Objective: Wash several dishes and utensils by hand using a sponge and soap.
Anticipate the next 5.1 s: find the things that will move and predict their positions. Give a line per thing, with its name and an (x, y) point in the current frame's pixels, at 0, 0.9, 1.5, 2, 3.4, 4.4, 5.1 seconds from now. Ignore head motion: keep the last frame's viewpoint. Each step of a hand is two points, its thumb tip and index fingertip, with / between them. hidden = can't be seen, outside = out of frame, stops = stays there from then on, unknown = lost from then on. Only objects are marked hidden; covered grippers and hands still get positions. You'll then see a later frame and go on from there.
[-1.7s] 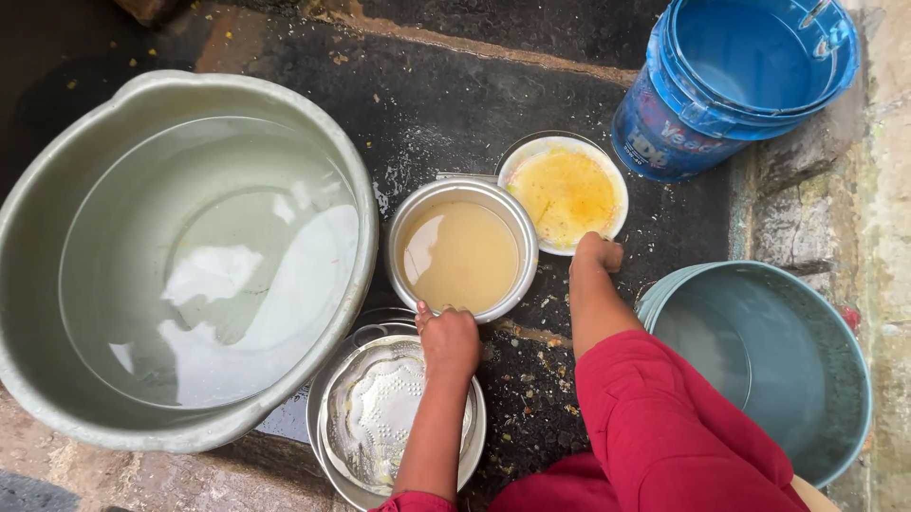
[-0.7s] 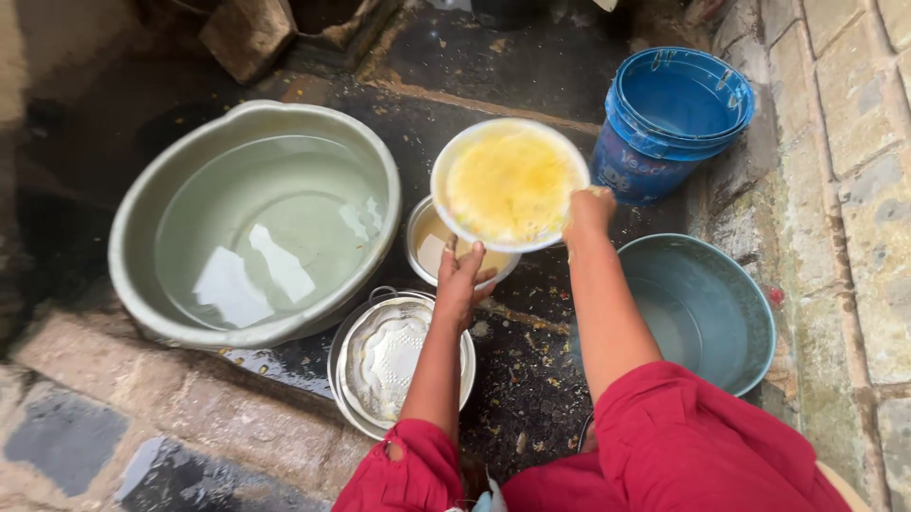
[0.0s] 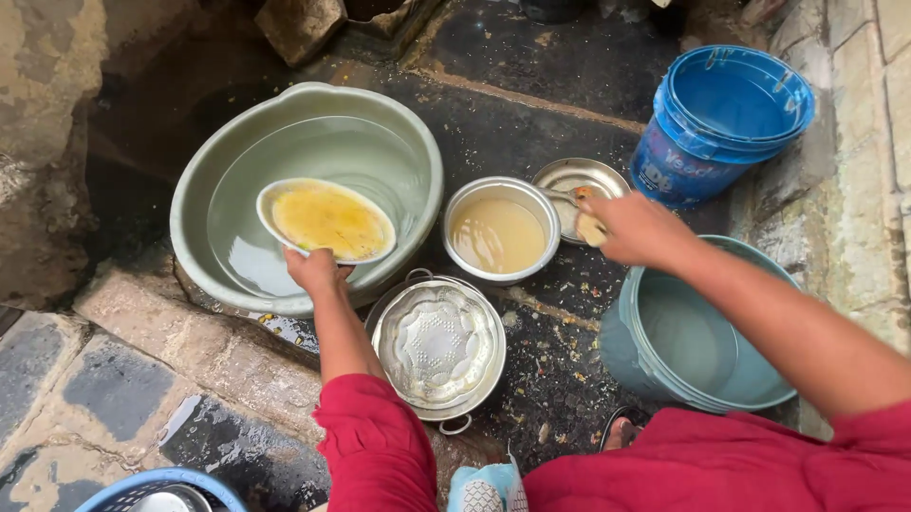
yellow and white plastic plate: (326, 220) (480, 163) (465, 215) (520, 213) (528, 238) (510, 226) (521, 237)
worn yellowish sponge: (591, 229) (602, 242) (591, 238) (487, 241) (488, 277) (520, 230) (577, 190)
left hand: (325, 251)/(291, 229) (422, 192)/(415, 178) (445, 182)/(440, 161) (443, 193)/(441, 171) (446, 225)/(448, 201) (424, 226)/(422, 203) (434, 220)/(439, 207)
right hand: (607, 238)/(580, 215) (616, 248)/(591, 240) (602, 256)/(576, 221) (470, 292)/(468, 238) (459, 335)/(462, 243) (488, 277)/(491, 192) (512, 226)/(566, 152)

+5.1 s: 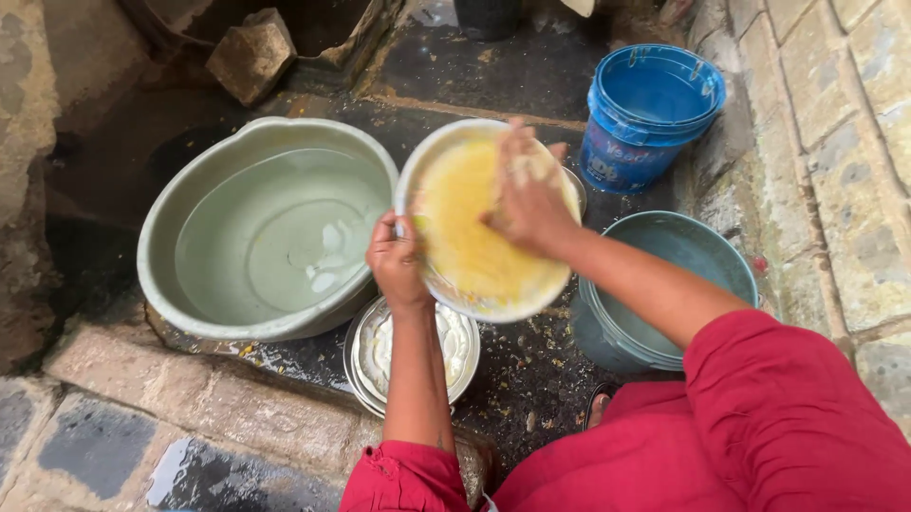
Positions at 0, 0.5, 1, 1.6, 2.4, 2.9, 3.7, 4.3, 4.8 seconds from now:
yellow and white plastic plate: (487, 220) (472, 220) (502, 231) (430, 234) (496, 229) (491, 226) (509, 238) (474, 221) (409, 348)
worn yellowish sponge: (530, 171) (529, 176) (534, 175) (489, 220) (510, 155) (482, 206) (534, 133) (479, 205) (577, 164)
left hand: (404, 216)/(407, 204) (397, 223)/(397, 203) (423, 228)/(423, 212) (360, 230)/(380, 218) (405, 228)/(441, 209) (403, 231)/(436, 212) (473, 252)/(467, 211) (424, 227)/(429, 216) (475, 305)/(469, 302)
right hand: (478, 214)/(513, 138) (481, 230)/(499, 155) (483, 215)/(520, 131) (493, 243)/(491, 230) (475, 213)/(477, 135) (451, 286)/(435, 204) (540, 104)/(540, 136) (442, 264)/(424, 184) (569, 154)/(584, 151)

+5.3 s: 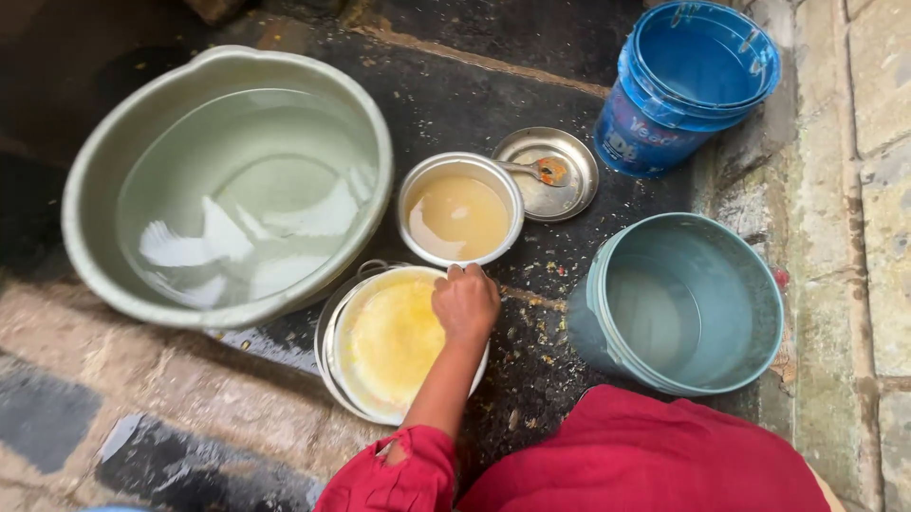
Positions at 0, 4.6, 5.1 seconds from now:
small steel plate: (545, 174) (576, 164) (533, 154)
left hand: (485, 279)/(472, 281) (572, 186)/(575, 173) (511, 171)/(516, 132)

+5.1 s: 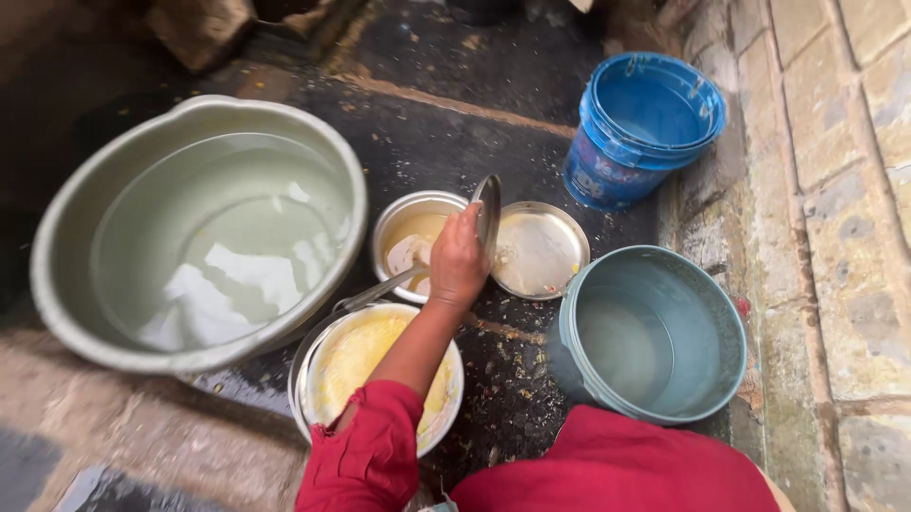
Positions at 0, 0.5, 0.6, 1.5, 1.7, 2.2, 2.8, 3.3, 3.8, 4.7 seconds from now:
worn yellowish sponge: hidden (715, 382) (635, 322) (427, 368) (435, 327) (425, 344) (431, 303) (430, 310) (437, 305) (535, 234)
small steel plate: (487, 222) (433, 266) (438, 270) (406, 295) (452, 319) (412, 288) (457, 313) (464, 312) (424, 303) (491, 313)
left hand: (468, 235)/(471, 200) (364, 275)/(352, 261) (364, 281)/(353, 260) (319, 291)/(316, 271) (376, 289)/(376, 269) (327, 292)/(319, 269) (372, 296)/(368, 275) (373, 295)/(373, 277) (338, 297)/(333, 276) (400, 304)/(443, 291)

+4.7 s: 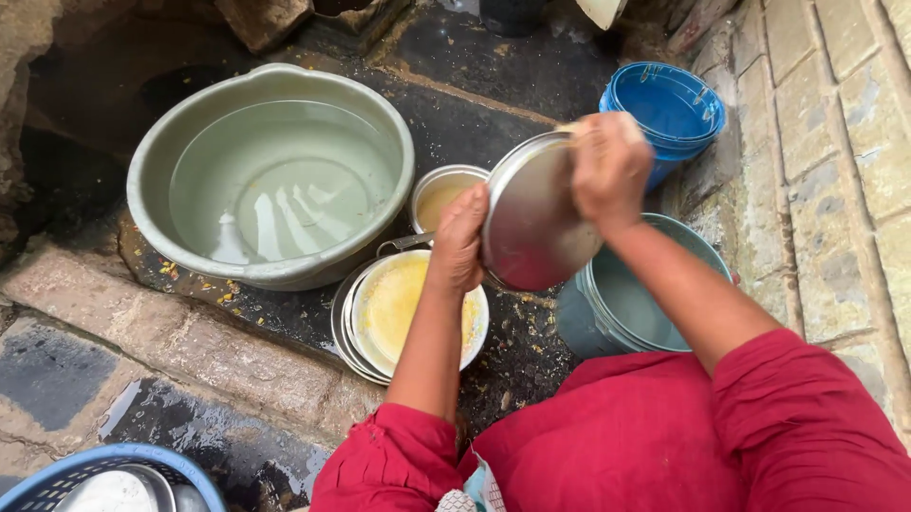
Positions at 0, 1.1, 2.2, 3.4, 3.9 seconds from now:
worn yellowish sponge: (591, 129) hidden (538, 176) (554, 195) (575, 158)
small steel plate: (542, 212) (535, 259) (492, 277) (409, 312) (409, 312)
steel serving spoon: (410, 240) (410, 240) (410, 240) (440, 215) (471, 180)
left hand: (476, 189)/(506, 189) (505, 196)/(526, 207) (508, 238)/(502, 247) (427, 228)/(426, 234) (432, 245)/(437, 248)
right hand: (566, 134)/(572, 131) (533, 166)/(531, 174) (541, 157)/(533, 162) (538, 194)/(542, 191) (566, 141)/(563, 142)

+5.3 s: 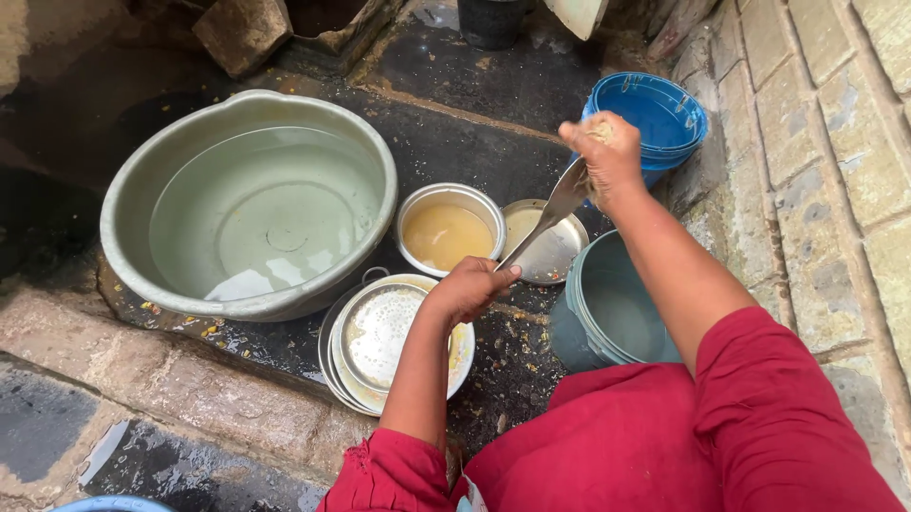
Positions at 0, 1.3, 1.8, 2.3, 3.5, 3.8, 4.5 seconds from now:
worn yellowish sponge: (598, 135) (513, 212) (510, 250) (491, 265) (476, 222) (501, 196) (512, 232)
steel serving spoon: (542, 225) (488, 270) (482, 266) (485, 264) (502, 241) (485, 258) (342, 363)
left hand: (516, 273)/(502, 293) (499, 285)/(482, 277) (469, 293)/(450, 279) (463, 279)/(458, 269) (471, 232)/(452, 196) (501, 261)/(495, 244) (410, 308)/(404, 295)
right hand: (564, 136)/(575, 133) (495, 217)/(495, 214) (514, 268)/(507, 254) (491, 284)/(489, 267) (483, 236)/(488, 234) (497, 188)/(497, 193) (523, 245)/(517, 238)

